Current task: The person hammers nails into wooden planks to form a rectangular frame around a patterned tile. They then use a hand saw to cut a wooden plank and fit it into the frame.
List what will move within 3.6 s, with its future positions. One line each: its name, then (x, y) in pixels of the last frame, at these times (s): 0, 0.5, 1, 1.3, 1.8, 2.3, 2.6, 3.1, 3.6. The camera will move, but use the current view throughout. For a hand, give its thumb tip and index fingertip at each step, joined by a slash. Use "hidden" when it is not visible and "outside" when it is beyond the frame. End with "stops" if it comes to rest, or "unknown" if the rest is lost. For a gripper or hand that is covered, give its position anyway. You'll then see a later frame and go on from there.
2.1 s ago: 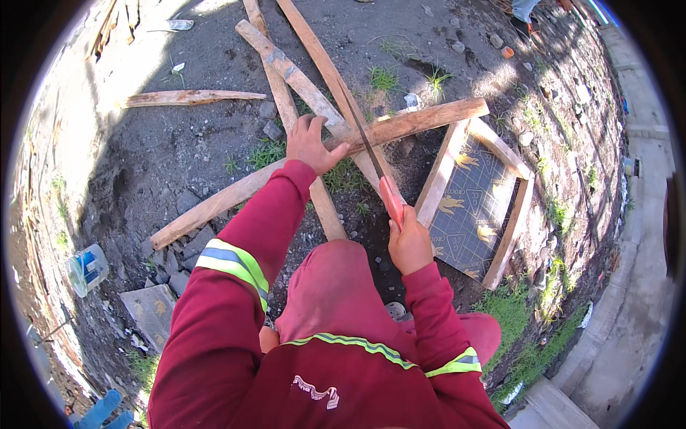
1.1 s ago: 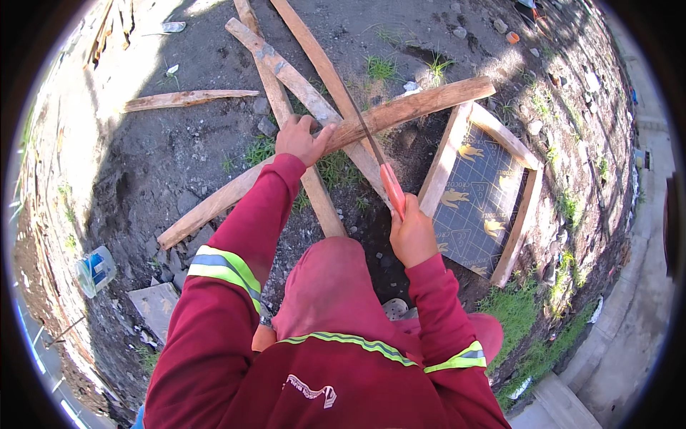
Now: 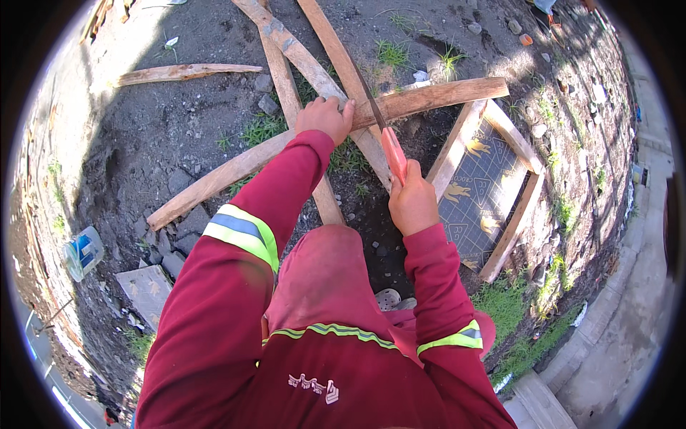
hand saw with red handle: (382, 127) (384, 132) (387, 142) (393, 155) (389, 139) (383, 129) (415, 219) (383, 123) (414, 204)
right hand: (399, 190)/(408, 182) (401, 197)/(410, 189) (403, 208)/(412, 197) (407, 214)/(416, 204) (404, 203)/(413, 191) (401, 197)/(411, 190) (421, 259)/(432, 238) (402, 183)/(411, 157) (423, 249)/(435, 222)

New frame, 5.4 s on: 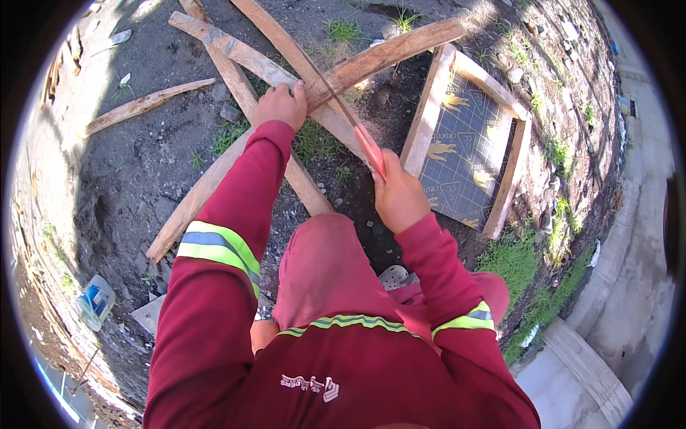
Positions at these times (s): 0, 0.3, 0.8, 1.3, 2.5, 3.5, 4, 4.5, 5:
hand saw with red handle: (353, 122) (355, 124) (348, 111) (341, 101) (380, 162) (389, 180) (391, 186) (398, 193) (394, 193)
right hand: (382, 186)/(389, 162) (383, 183)/(391, 159) (377, 169)/(385, 149) (372, 163)/(381, 149) (403, 215)/(411, 191) (408, 231)/(418, 204) (412, 237)/(421, 209) (415, 242)/(424, 214) (416, 243)/(423, 216)

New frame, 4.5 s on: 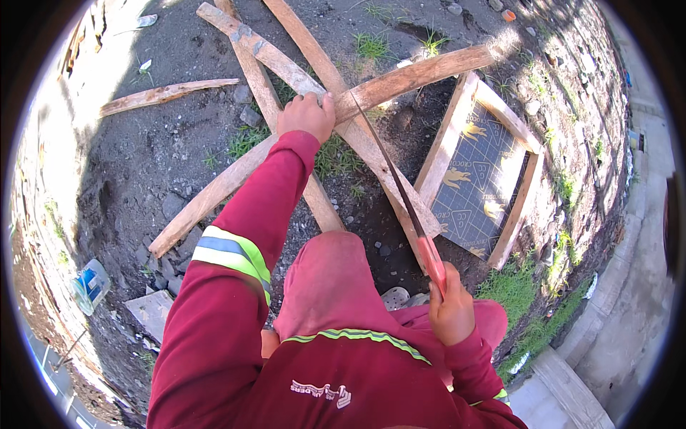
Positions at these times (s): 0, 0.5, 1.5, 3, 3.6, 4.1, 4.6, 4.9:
hand saw with red handle: (414, 220) (410, 219) (411, 213) (395, 179) (365, 116) (363, 113) (364, 117) (400, 198)
right hand: (425, 269)/(437, 243) (425, 271)/(436, 245) (423, 260)/(434, 232) (408, 224)/(418, 205) (390, 180)/(398, 170) (387, 176)/(396, 164) (389, 183)/(397, 170) (418, 244)/(427, 220)

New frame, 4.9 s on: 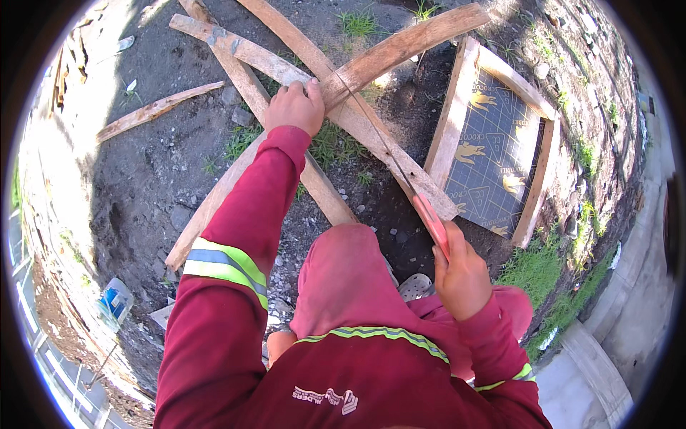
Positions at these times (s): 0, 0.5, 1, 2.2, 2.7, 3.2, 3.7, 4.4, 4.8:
hand saw with red handle: (407, 184) (404, 171) (394, 156) (358, 98) (360, 106) (360, 107) (356, 100) (356, 97) (378, 122)
right hand: (431, 233)/(439, 206) (424, 219)/(432, 192) (419, 209)/(428, 190) (385, 153)/(393, 143) (382, 162)/(389, 137) (381, 162)/(388, 134) (384, 156)/(387, 133) (389, 154)/(394, 131) (412, 190)/(419, 165)

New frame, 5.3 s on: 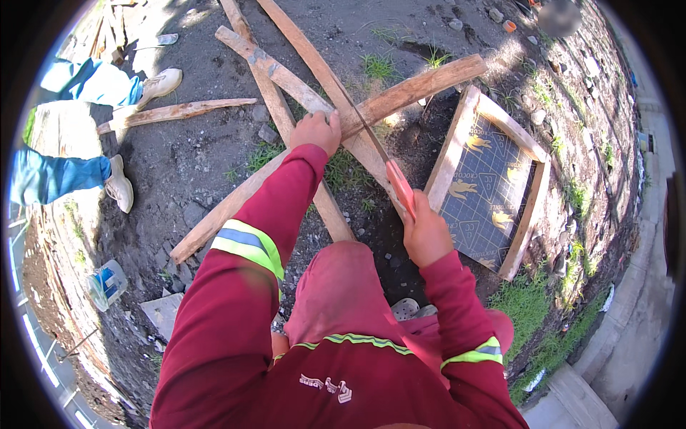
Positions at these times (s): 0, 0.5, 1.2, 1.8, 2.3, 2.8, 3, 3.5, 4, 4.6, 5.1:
hand saw with red handle: (384, 157) (388, 165) (394, 172) (372, 133) (371, 136) (373, 139) (419, 229) (416, 218) (409, 203) (369, 130) (367, 127)
right hand: (412, 224)/(418, 203) (412, 226)/(420, 207) (412, 226)/(421, 207) (400, 193)/(407, 182) (400, 200)/(407, 187) (401, 205)/(408, 191) (436, 276)/(444, 251) (431, 263)/(442, 238) (424, 247)/(434, 226) (400, 194)/(406, 181) (396, 186)/(403, 173)

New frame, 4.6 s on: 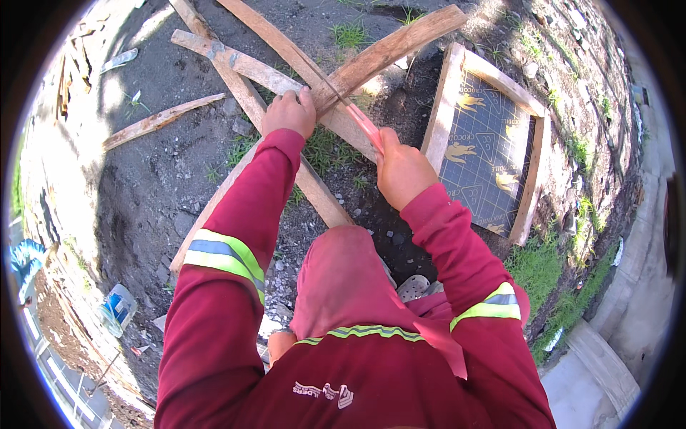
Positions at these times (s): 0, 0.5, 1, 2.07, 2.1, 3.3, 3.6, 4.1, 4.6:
hand saw with red handle: (346, 104) (344, 100) (347, 106) (411, 182) (414, 182) (384, 159) (352, 110) (363, 126) (355, 118)
right hand: (391, 169)/(396, 154) (386, 161)/(391, 145) (388, 171)/(396, 159) (426, 213)/(431, 183) (432, 215)/(436, 186) (413, 212)/(420, 186) (389, 170)/(396, 158) (391, 176)/(399, 162) (386, 171)/(393, 161)

